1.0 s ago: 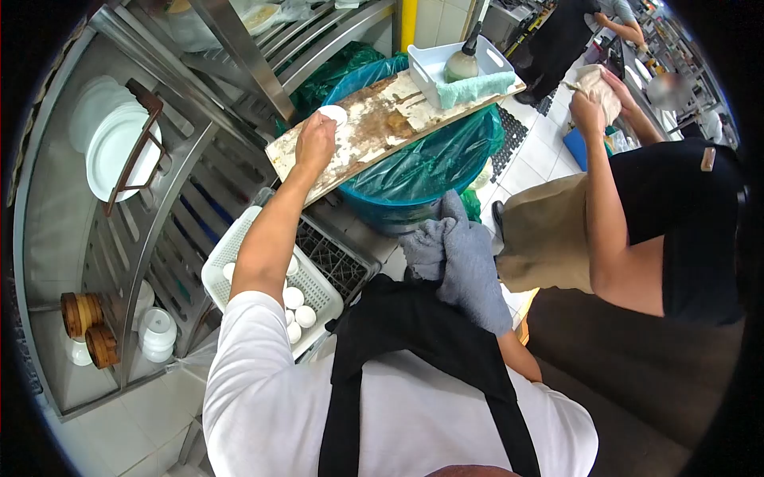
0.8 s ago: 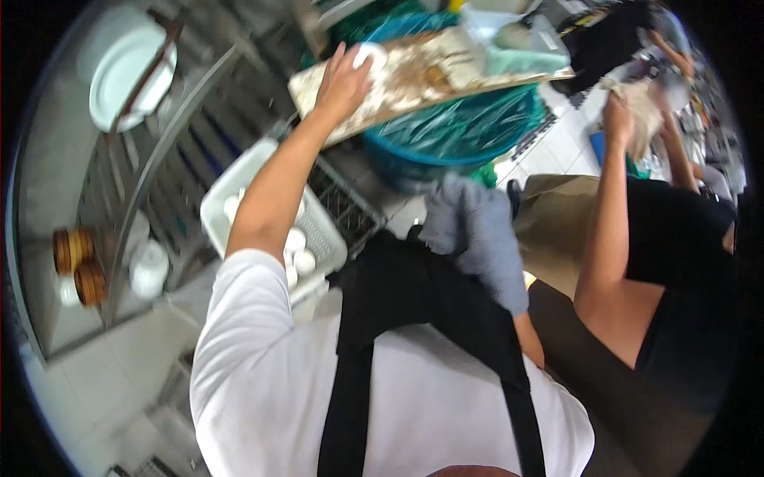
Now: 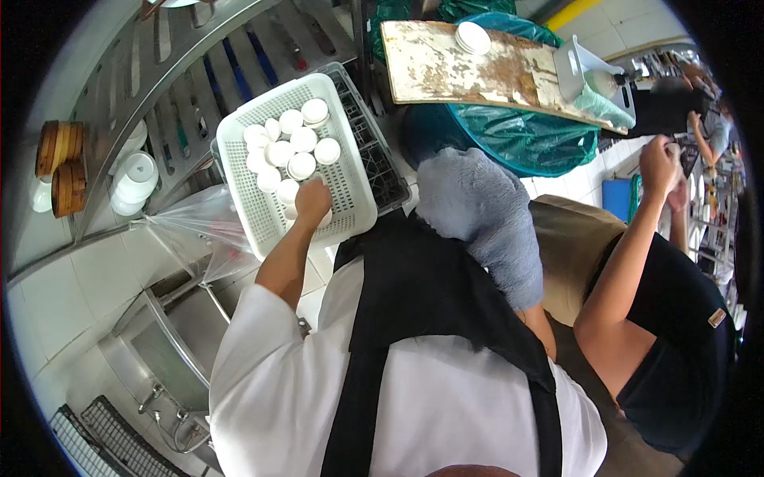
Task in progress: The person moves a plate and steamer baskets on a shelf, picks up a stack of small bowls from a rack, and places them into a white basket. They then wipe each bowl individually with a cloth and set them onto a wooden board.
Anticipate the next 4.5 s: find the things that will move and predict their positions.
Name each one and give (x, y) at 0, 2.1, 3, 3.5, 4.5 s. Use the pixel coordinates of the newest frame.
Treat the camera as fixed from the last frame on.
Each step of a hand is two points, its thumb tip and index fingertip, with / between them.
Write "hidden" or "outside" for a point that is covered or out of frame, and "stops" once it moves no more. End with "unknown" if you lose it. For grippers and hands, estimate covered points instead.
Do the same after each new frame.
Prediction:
gray towel: (483, 217) (491, 221) (468, 196) (479, 177) (580, 237)
small white bowl: hidden hidden (337, 177) (381, 145) (492, 77)
left hand: (330, 187)/(319, 184) (466, 55)/(467, 43) (333, 167)/(334, 169) (447, 166)/(440, 131) (489, 90)/(490, 84)
right hand: (459, 197)/(465, 179) (472, 208)/(487, 169) (437, 183)/(440, 135) (450, 153)/(458, 136) (574, 206)/(574, 202)

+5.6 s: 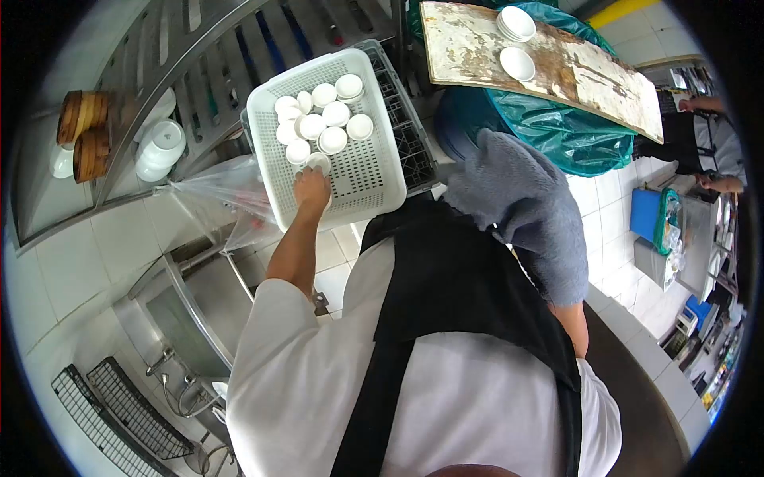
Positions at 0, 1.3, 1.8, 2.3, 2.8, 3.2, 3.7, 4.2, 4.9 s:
gray towel: (525, 209) (496, 172) (599, 110) (657, 125) (694, 189) (668, 179) (654, 183) (674, 237) (684, 241)
long wooden board: (547, 62) (547, 62) (547, 62) (547, 62) (547, 62) (547, 62) (547, 62) (548, 70) (569, 41)
stack of small white bowls: (516, 24) (516, 24) (516, 24) (516, 24) (516, 24) (525, 32) (647, 141) (693, 220) (706, 228)
small white bowl: (517, 63) (517, 63) (517, 63) (524, 65) (527, 23) hidden hidden hidden hidden
small white bowl: (316, 165) (446, 114) hidden hidden hidden hidden hidden hidden hidden
left hand: (328, 176)/(317, 170) (439, 130)/(433, 96) (501, 97)/(494, 77) (520, 56)/(501, 43) (519, 15)/(507, 8) (527, 31)/(504, 12) (628, 137)/(620, 113) (572, 39)/(561, 24) (632, 65)/(637, 61)
right hand: (497, 199)/(499, 145) (472, 132)/(484, 126) (585, 78)/(592, 67) (643, 103)/(647, 87) (677, 173)/(688, 144) (652, 174)/(658, 141) (633, 150)/(647, 122) (669, 210)/(681, 195) (684, 213)/(692, 207)

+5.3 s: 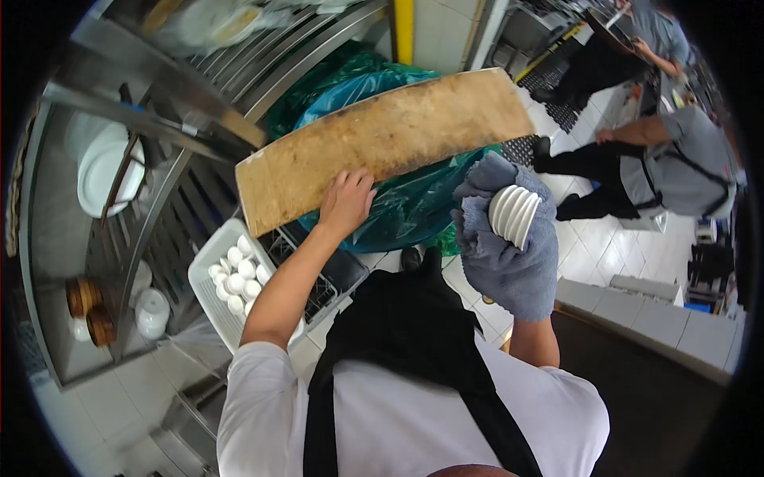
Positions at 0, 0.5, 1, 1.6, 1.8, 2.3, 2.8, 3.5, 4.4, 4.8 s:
gray towel: (511, 248) (436, 233) (420, 217) (552, 247) (546, 243) (442, 221) (478, 241) (319, 269) (249, 305) (266, 299)
stack of small white bowls: (514, 216) (389, 215) (347, 187) (459, 98) (459, 101) (459, 101) (460, 103) (445, 99) stops
left hand: (373, 192)/(371, 175) (375, 222)/(366, 175) (374, 208)/(355, 162) (457, 116)/(456, 85) (463, 121)/(463, 79) (462, 117)/(469, 68) (455, 123)/(466, 90) (248, 296)/(245, 295) (250, 307)/(252, 309) (248, 316)/(248, 316)
right hand: (470, 214)/(481, 186) (394, 221)/(396, 179) (375, 219)/(372, 159) (538, 185)/(528, 196) (523, 194)/(519, 197) (413, 247)/(405, 198) (436, 236)/(433, 207) (304, 275)/(275, 247) (251, 321)/(224, 299) (269, 320)/(237, 289)

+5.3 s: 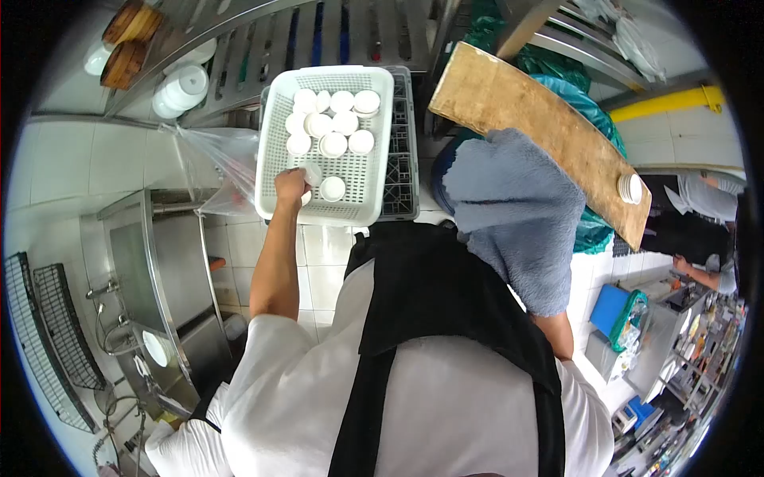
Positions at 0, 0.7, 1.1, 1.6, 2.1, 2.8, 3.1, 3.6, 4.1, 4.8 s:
gray towel: (516, 212) (535, 194) (565, 227) (663, 247) (656, 233) (653, 246) (611, 229) (565, 224) (549, 229) (529, 187)
small white bowl: (310, 175) (491, 147) (541, 154) hidden hidden hidden hidden hidden hidden hidden
small white bowl: hidden hidden hidden hidden hidden (333, 144) (330, 154) (329, 154) (328, 156) (489, 148)
left hand: (304, 165)/(306, 166) (486, 152)/(490, 136) (541, 153)/(536, 131) (537, 213)/(539, 189) (464, 192)/(459, 172) (344, 163)/(336, 150) (341, 164)/(334, 156) (332, 156)/(326, 155) (318, 152)/(321, 152) (501, 168)/(486, 124)
right hand: (489, 207)/(496, 155) (521, 163)/(538, 154) (547, 185)/(559, 167) (667, 215)/(670, 214) (669, 205)/(670, 202) (645, 211)/(669, 173) (576, 223)/(611, 156) (538, 230)/(564, 166) (508, 240)/(514, 206) (500, 150)/(515, 132)

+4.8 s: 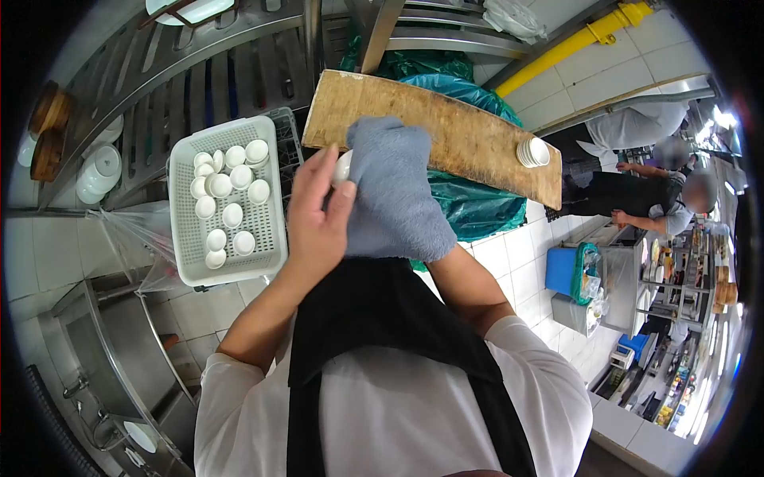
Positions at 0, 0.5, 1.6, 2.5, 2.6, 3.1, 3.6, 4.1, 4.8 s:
gray towel: (394, 191) (464, 206) (549, 189) (360, 202) (372, 201) (404, 214) (517, 173) (520, 182) (429, 217)
small white bowl: (345, 167) (421, 150) (489, 141) stops
small white bowl: (243, 242) (243, 242) (242, 247) (303, 192) (319, 179) (344, 170) hidden hidden hidden
small white bowl: (215, 258) (215, 258) (215, 258) (215, 258) (215, 258) (215, 258) (215, 258) (213, 257) (254, 212)
left hand: (352, 183)/(331, 147) (378, 186)/(375, 161) (251, 242)/(245, 241) (309, 190)/(320, 182) (319, 184)/(328, 174) (349, 179)/(363, 157) (299, 214)/(293, 202) (222, 256)/(217, 253) (245, 211)/(246, 213)
right hand: (355, 165)/(364, 143) (443, 170)/(454, 153) (531, 158)/(531, 125) (334, 187)/(328, 168) (340, 178)/(341, 160) (378, 193)/(378, 165) (501, 150)/(512, 128) (506, 150)/(518, 125) (389, 196)/(368, 174)

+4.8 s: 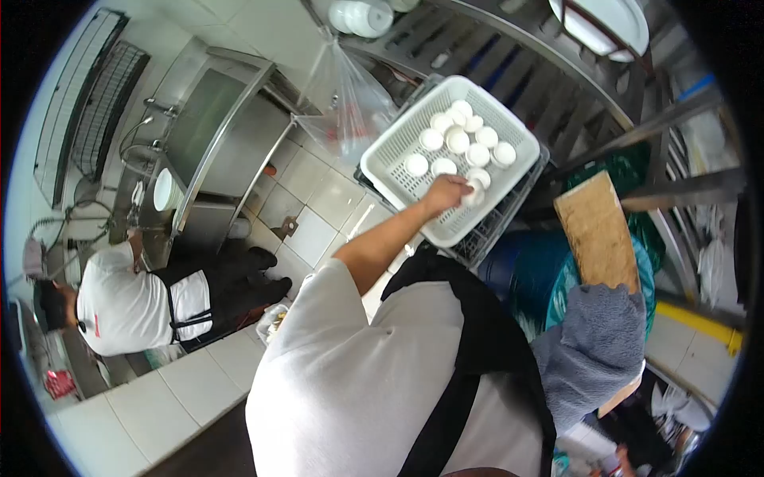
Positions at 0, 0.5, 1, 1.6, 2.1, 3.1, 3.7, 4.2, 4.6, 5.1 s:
gray towel: (591, 348) (559, 278) (591, 304) (628, 387) (625, 376) (588, 314) (588, 320) (623, 389) (622, 366) (629, 414)
small white bowl: (473, 193) (560, 248) (607, 258) hidden hidden hidden hidden hidden hidden hidden
small white bowl: hidden hidden hidden hidden hidden (546, 222) (595, 276) (615, 300) (627, 316) (638, 333)
left hand: (472, 187)/(468, 188) (559, 246)/(560, 247) (584, 258)/(581, 222) (550, 267)/(553, 259) (465, 207)/(460, 196) (532, 203)/(532, 208) (590, 302)/(602, 256) (566, 293)/(575, 273) (537, 279)/(545, 259) (449, 180)/(447, 170)
right hand: (589, 313)/(593, 288) (554, 252)/(564, 233) (597, 266)/(605, 264) (641, 358)/(649, 355) (655, 348)/(655, 343) (588, 281)/(602, 273) (588, 290)/(606, 287) (633, 360)/(644, 362) (631, 347)/(640, 349) (658, 376)/(664, 377)

